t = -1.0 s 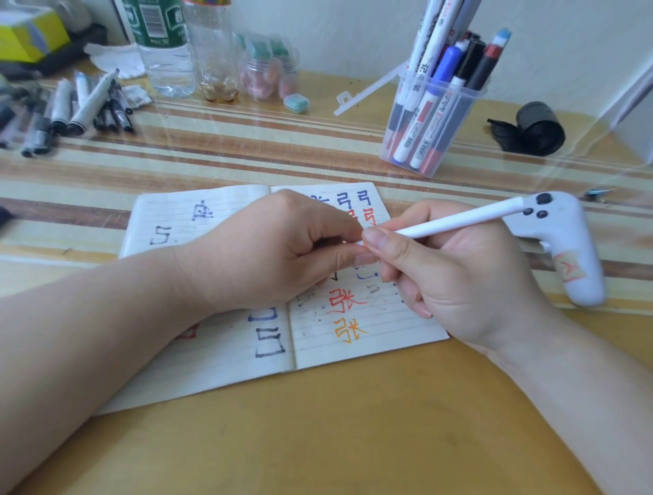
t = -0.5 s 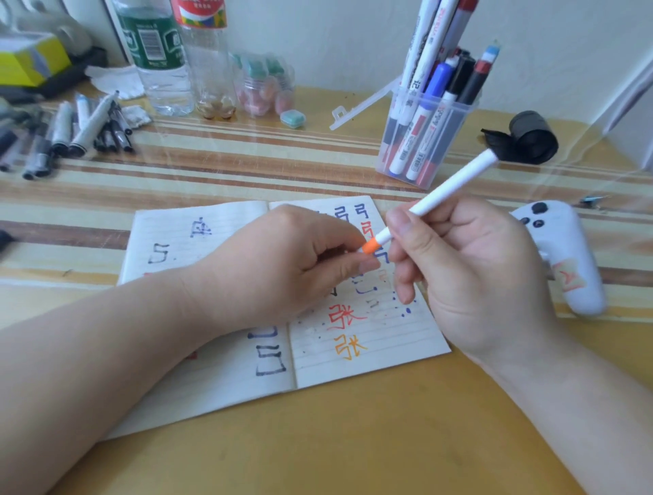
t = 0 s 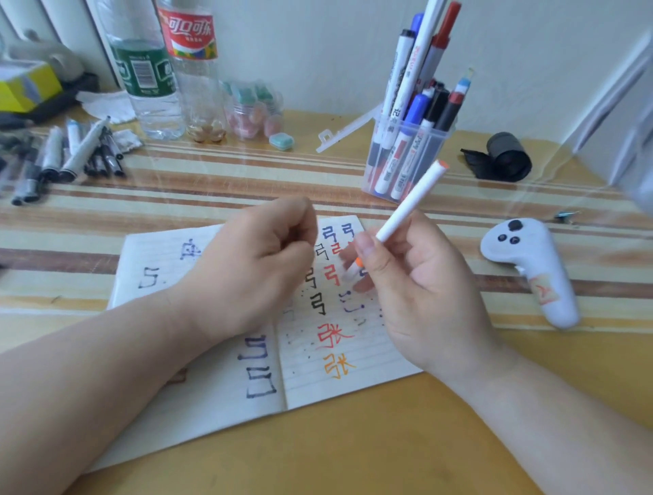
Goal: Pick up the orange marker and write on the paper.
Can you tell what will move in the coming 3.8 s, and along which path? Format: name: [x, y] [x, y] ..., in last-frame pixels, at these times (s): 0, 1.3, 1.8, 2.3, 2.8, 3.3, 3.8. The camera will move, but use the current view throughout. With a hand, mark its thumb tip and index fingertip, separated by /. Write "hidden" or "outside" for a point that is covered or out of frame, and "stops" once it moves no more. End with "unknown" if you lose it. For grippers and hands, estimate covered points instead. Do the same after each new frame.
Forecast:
white marker with orange band: [398, 217] [358, 258] outside [461, 1] [403, 53] [392, 63] [396, 70]
left hand: [293, 254]/[308, 255] [302, 212]/[295, 214] [308, 220]/[303, 215] [313, 234]/[305, 233] [320, 230]/[307, 228] [313, 226]/[307, 222] [343, 247]/[313, 222]
right hand: [359, 236]/[359, 249] [368, 235]/[350, 236] outside outside [407, 29]/outside [410, 10]/outside [423, 23]/outside

